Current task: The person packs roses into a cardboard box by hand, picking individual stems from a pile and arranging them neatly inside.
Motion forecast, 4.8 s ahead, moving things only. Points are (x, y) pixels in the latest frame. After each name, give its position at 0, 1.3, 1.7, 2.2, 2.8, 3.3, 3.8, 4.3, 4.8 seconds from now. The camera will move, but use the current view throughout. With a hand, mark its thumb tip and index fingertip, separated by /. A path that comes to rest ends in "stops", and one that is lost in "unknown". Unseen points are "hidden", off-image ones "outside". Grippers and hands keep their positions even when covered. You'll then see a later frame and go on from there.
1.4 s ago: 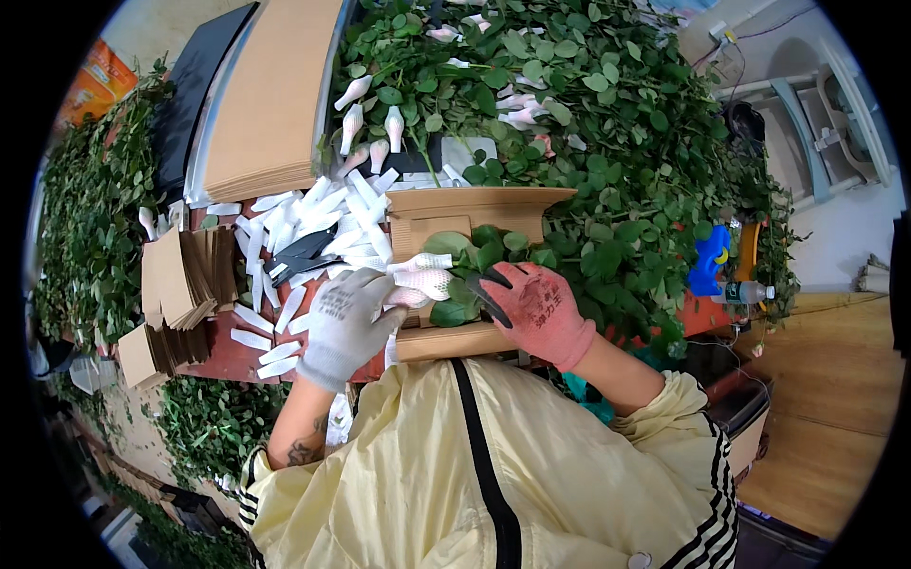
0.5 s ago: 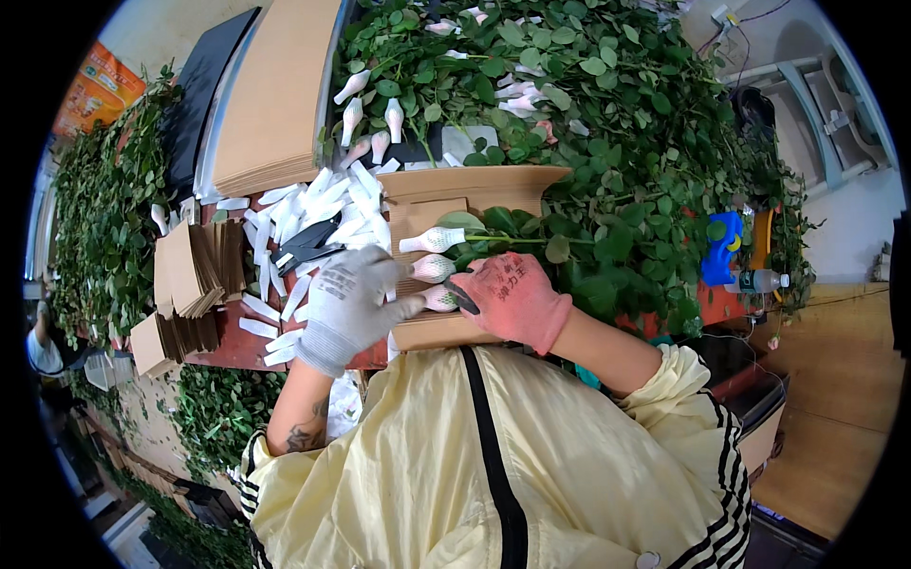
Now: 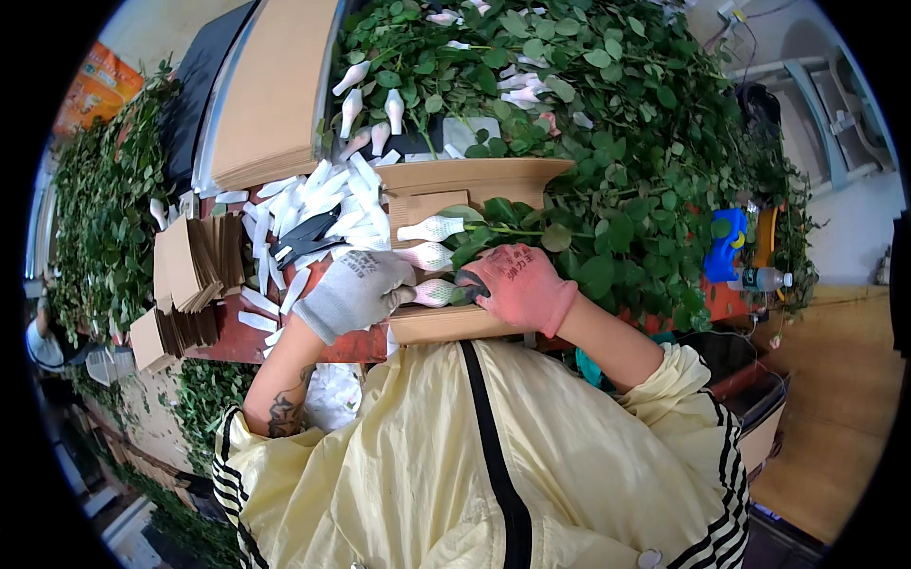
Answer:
left hand: (410, 293)/(404, 287) (393, 318)/(393, 284) (435, 331)/(440, 303) (413, 294)/(402, 242) (406, 291)/(397, 242) (408, 283)/(405, 270) (313, 268)/(311, 240) (439, 300)/(443, 252) (438, 296)/(439, 264)
right hand: (476, 300)/(468, 273) (483, 285)/(476, 277) (470, 282)/(460, 248) (482, 278)/(468, 246) (483, 275)/(469, 248) (479, 281)/(464, 252) (474, 268)/(463, 253) (483, 294)/(473, 263) (481, 250)/(474, 226)

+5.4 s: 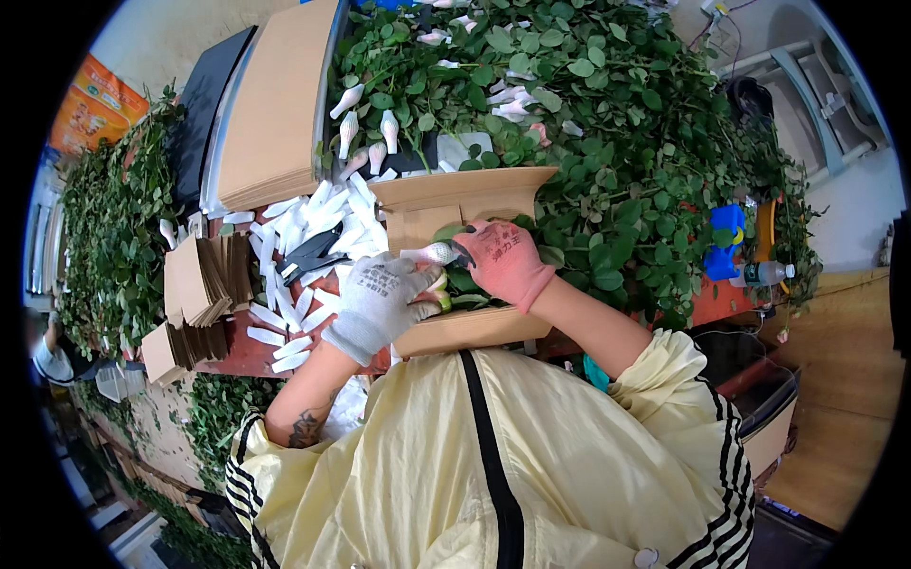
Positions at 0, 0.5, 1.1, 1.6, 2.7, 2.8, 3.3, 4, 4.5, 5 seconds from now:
leafy rose with netted bud: hidden hidden hidden hidden hidden hidden (507, 64) hidden outside hidden
left hand: (435, 305)/(433, 271) (404, 264)/(403, 254) (362, 258)/(359, 238) (326, 253)/(327, 235) (429, 295)/(426, 264) (426, 297)/(424, 269) (429, 306)/(426, 282) (429, 293)/(425, 272) stops
right hand: (472, 260)/(464, 245) (471, 251)/(467, 244) (465, 262)/(459, 242) (465, 252)/(457, 239) (464, 266)/(450, 239) (485, 207)/(467, 178) (490, 72)/(485, 63) unknown

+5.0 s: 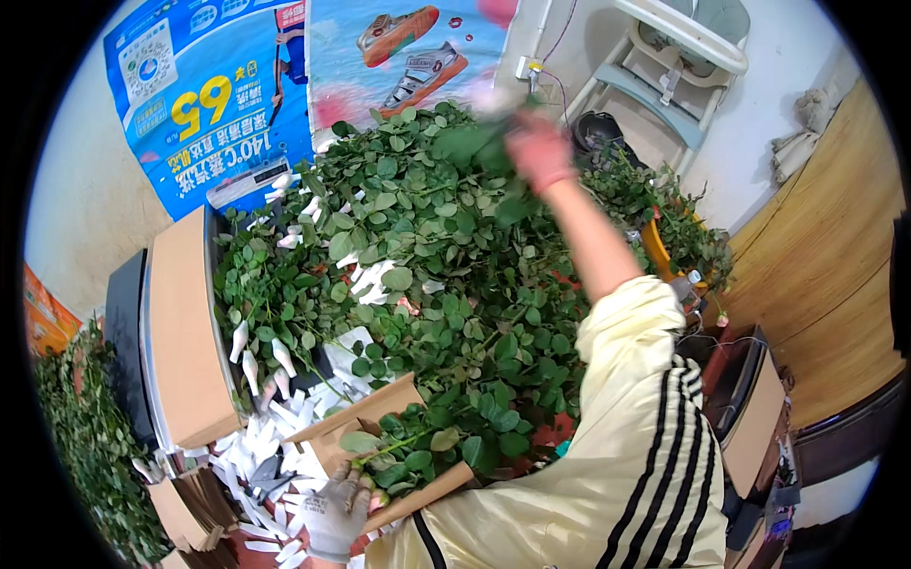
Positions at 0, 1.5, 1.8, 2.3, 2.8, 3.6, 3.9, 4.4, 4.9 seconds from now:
leafy rose with netted bud: (510, 149) (464, 124) (486, 111) (546, 75) (427, 68) hidden hidden hidden hidden
left hand: (367, 491)/(356, 473) (385, 485)/(367, 464) (380, 490)/(364, 471) (378, 491)/(360, 472) (379, 487)/(364, 470) (374, 499)/(360, 476) stops
right hand: (526, 134)/(521, 128) (474, 94)/(473, 74) (489, 108)/(496, 91) (566, 82)/(575, 66) (462, 87)/(436, 43) (431, 255)/(428, 251) (442, 260)/(432, 255) (429, 226)/(422, 216) (428, 233)/(415, 220)

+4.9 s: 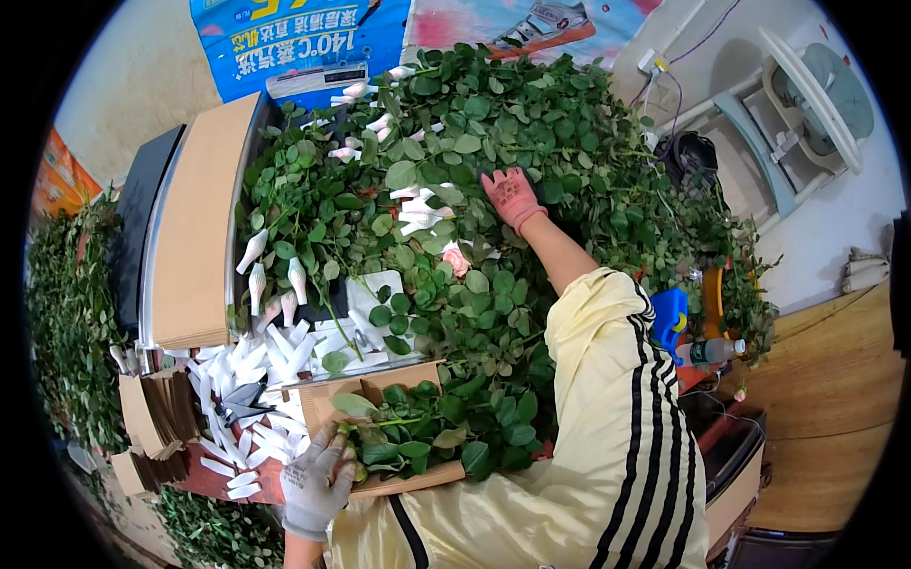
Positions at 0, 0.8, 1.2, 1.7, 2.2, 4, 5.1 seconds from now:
bunch of leafy netted roses: hidden hidden hidden (507, 228) (562, 186) hidden hidden
right hand: (498, 192)/(488, 173) (488, 249)/(481, 222) (535, 244)/(521, 243) (510, 216)/(499, 209) (551, 174)/(551, 163) (507, 221)/(490, 188) (506, 271)/(500, 233)

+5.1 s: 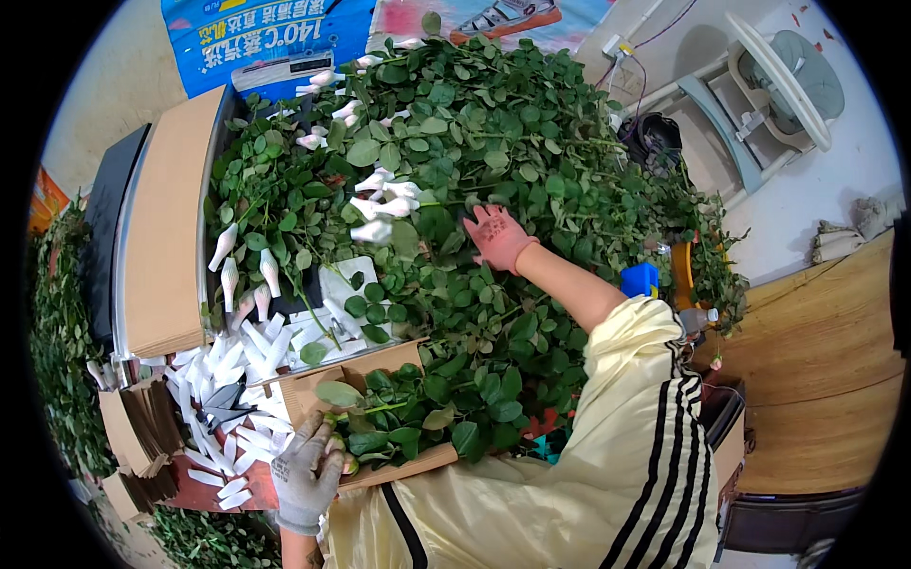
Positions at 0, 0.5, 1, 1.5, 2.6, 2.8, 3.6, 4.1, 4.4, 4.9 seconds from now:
leafy rose with netted bud: hidden (471, 187) (551, 77) (810, 136) hidden hidden hidden hidden hidden hidden
leafy rose with netted bud: hidden hidden hidden hidden (415, 133) (408, 99) (584, 32) hidden hidden hidden
leafy rose with netted bud: hidden hidden hidden hidden hidden hidden hidden hidden (451, 205) (589, 46)
right hand: (477, 251)/(469, 214) (478, 181)/(468, 174) (562, 106)/(556, 83) (824, 145)/(832, 138) (421, 135)/(424, 137) (459, 103)/(459, 100) (602, 38)/(602, 9) (470, 177)/(454, 137) (462, 214)/(449, 191) (576, 67)/(583, 30)

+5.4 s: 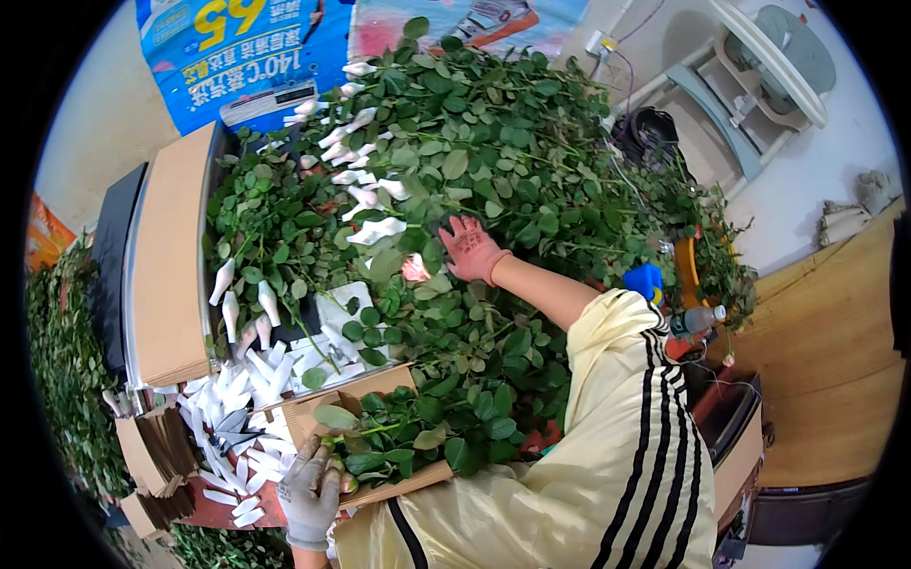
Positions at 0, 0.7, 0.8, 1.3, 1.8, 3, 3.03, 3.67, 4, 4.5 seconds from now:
pair of leafy netted roses: hidden (453, 211) (462, 196) (562, 126) (538, 229) hidden hidden hidden hidden hidden
bunch of leafy netted roses: hidden hidden hidden hidden hidden (425, 208) (433, 211) (516, 95) hidden hidden
leafy rose with netted bud: hidden hidden hidden hidden hidden hidden hidden hidden (471, 162) (415, 172)
left hand: (330, 473)/(325, 452) (331, 470)/(326, 449) (331, 468)/(326, 448) (366, 475)/(336, 388) (507, 197)/(516, 181) (199, 472)/(201, 434) (201, 475)/(203, 439) (216, 499)/(216, 451) (274, 503)/(276, 441) (275, 469)/(242, 370)
right hand: (453, 251)/(444, 225) (468, 219)/(463, 206) (481, 206)/(472, 188) (589, 147)/(591, 110) (536, 265)/(561, 220) (456, 196)/(463, 179) (449, 225)/(455, 208) (549, 103)/(537, 89) (488, 147)/(482, 145) (457, 164)/(452, 162)

